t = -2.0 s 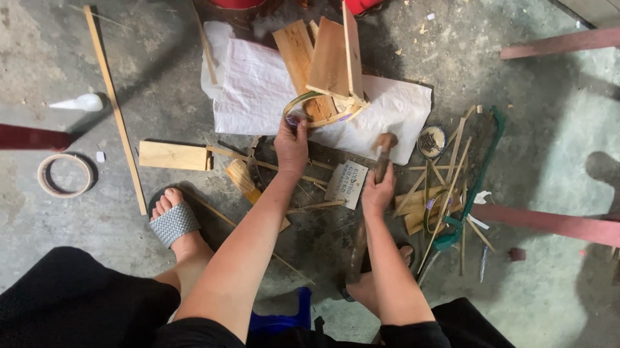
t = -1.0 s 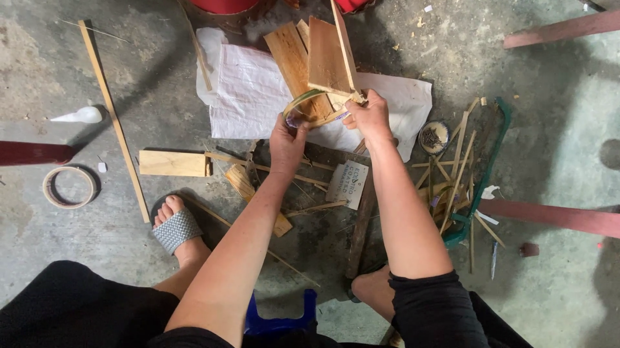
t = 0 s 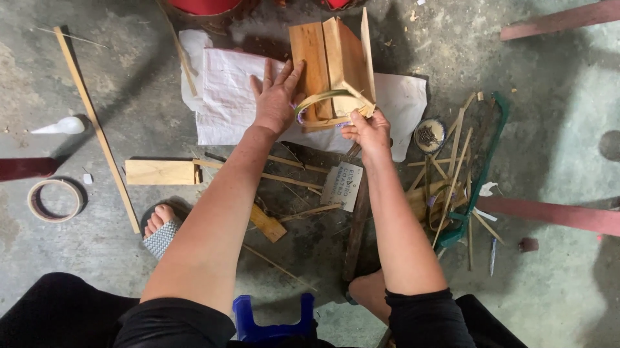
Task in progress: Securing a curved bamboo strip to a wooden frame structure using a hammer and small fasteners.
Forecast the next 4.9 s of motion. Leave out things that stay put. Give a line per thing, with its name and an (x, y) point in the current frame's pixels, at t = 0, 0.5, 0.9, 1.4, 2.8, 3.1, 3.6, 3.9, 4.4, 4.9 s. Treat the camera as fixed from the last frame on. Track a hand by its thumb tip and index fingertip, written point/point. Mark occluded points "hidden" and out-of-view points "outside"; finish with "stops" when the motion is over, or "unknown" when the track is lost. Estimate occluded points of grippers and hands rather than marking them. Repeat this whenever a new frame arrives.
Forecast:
wooden slat frame with bamboo ring: (332, 72) (336, 73) (337, 70) (337, 73) (344, 78) (345, 77) (353, 75) stops
left hand: (302, 95)/(301, 59) (297, 93)/(302, 67) (306, 80)/(297, 70) (302, 89)/(298, 86) (310, 139)/(311, 109) (314, 129)/(310, 110) (316, 127)/(320, 105) (315, 131)/(320, 110) (318, 130)/(319, 108) (319, 129)/(317, 115)
right hand: (351, 113)/(354, 105) (351, 117)/(355, 110) (353, 116)/(358, 113) (354, 119)/(360, 115) stops

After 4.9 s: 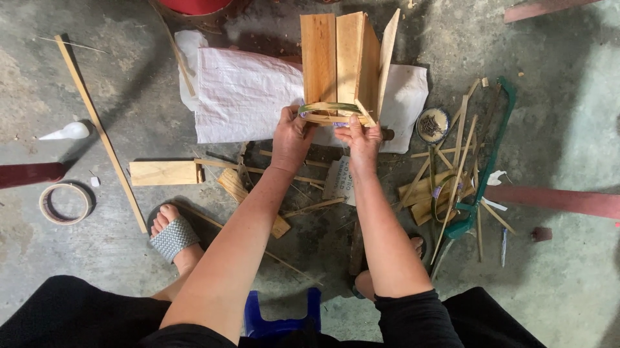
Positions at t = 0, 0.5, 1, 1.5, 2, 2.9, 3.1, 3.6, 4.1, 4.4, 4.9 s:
claw hammer: (356, 210) (356, 210) (356, 210) (356, 210) (366, 201) (369, 220) (363, 216) (351, 218) (345, 220) (350, 212) (353, 204)
right hand: (354, 115)/(359, 112) (352, 116)/(359, 108) (351, 116)/(358, 108) (350, 115)/(358, 108) (360, 171)/(377, 160) (366, 192)/(373, 188) (350, 194)/(371, 182) (335, 200)/(349, 191) (330, 202)/(343, 190) (335, 194)/(350, 182) (337, 182)/(353, 170)

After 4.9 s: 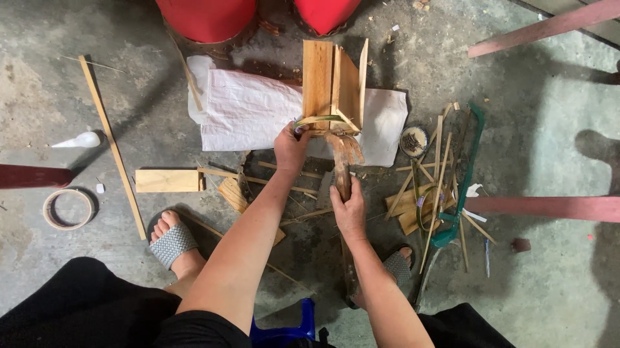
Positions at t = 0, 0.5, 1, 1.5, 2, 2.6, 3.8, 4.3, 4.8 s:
claw hammer: (346, 205) (339, 199) (337, 195) (338, 194) (340, 194) (338, 194) (338, 192) (351, 195) (344, 192)

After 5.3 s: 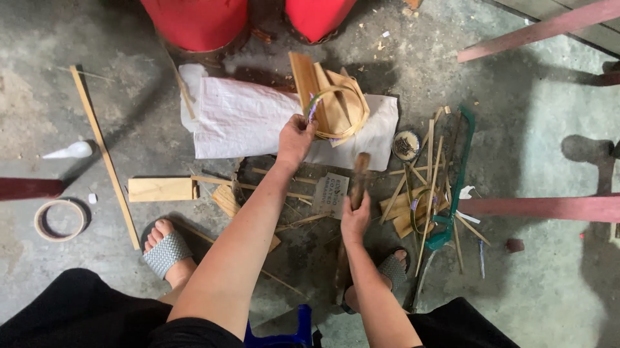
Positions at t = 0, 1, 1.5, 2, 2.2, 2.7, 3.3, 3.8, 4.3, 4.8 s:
wooden slat frame with bamboo ring: (329, 100) (322, 111) (342, 107) (440, 134) (427, 148) (325, 196) (323, 207) (325, 223) (313, 213) (320, 206)
claw hammer: (351, 220) (341, 240) stops
left hand: (316, 123)/(312, 126) (308, 146)/(301, 121) (318, 166)/(304, 133) (340, 263)/(356, 182) (297, 235)/(300, 173) (322, 217)/(320, 172) (275, 198)/(278, 161) (306, 232)/(310, 194) (289, 211)/(292, 181) (298, 210)/(305, 180)
right hand: (346, 197)/(364, 190) (336, 131)/(336, 130) (361, 142)/(370, 134) (452, 204)/(481, 187) (448, 223)/(486, 198) (364, 223)/(374, 201) (351, 200)/(350, 184) (335, 200)/(336, 194) (340, 190)/(342, 173) (318, 212)/(332, 194)

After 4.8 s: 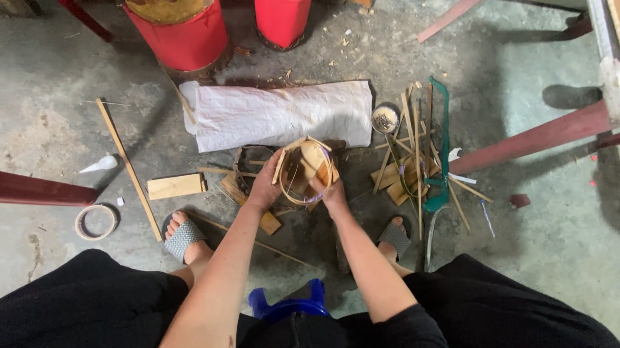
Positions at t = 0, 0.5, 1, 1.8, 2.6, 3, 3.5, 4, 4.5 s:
wooden slat frame with bamboo ring: (305, 172) (299, 172) (287, 200) (283, 191) (286, 194) (288, 192) stops
left hand: (285, 175)/(285, 147) (284, 169)/(280, 152) (269, 177)/(261, 184) (268, 198)/(263, 192) (268, 196)/(263, 183) (276, 191)/(274, 183) (279, 195)/(275, 177) (282, 188)/(271, 176) (288, 186)/(271, 168)
right hand: (305, 179)/(316, 164) (314, 168)/(316, 158) (300, 194)/(317, 181) (300, 193)/(307, 181) (307, 197)/(307, 186) (302, 194)/(309, 185) (305, 187)/(312, 182) (304, 189)/(311, 184) (323, 176)/(329, 157)

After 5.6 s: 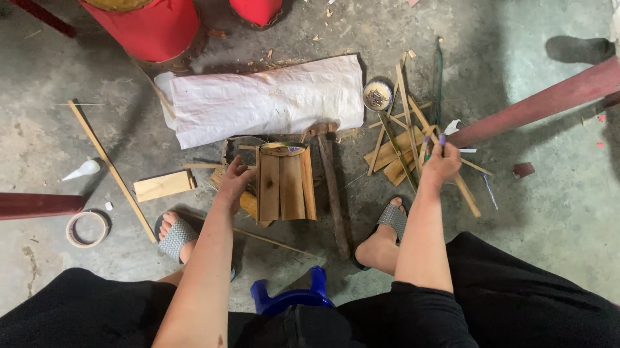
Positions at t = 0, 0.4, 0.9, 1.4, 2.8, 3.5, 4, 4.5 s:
bamboo hoop with purple tape: (431, 147) (438, 137) (423, 117) (323, 107) (282, 166) (290, 201) (291, 204) (286, 205)
green hacksaw: (437, 106) (438, 106) (429, 117) (422, 124) stops
left hand: (262, 169)/(239, 157) (250, 173)/(237, 163) (249, 174)/(237, 164) (239, 142)/(240, 135) (253, 150)/(258, 148) (267, 181)/(266, 178) (256, 190)/(249, 187) (272, 210)/(259, 194)
right hand: (435, 144)/(441, 144) (450, 136)/(455, 132) (451, 118)/(453, 111) (332, 145)/(332, 136) (318, 161)/(316, 153) (314, 192)/(311, 185) (307, 201)/(307, 195) (303, 201)/(303, 196)

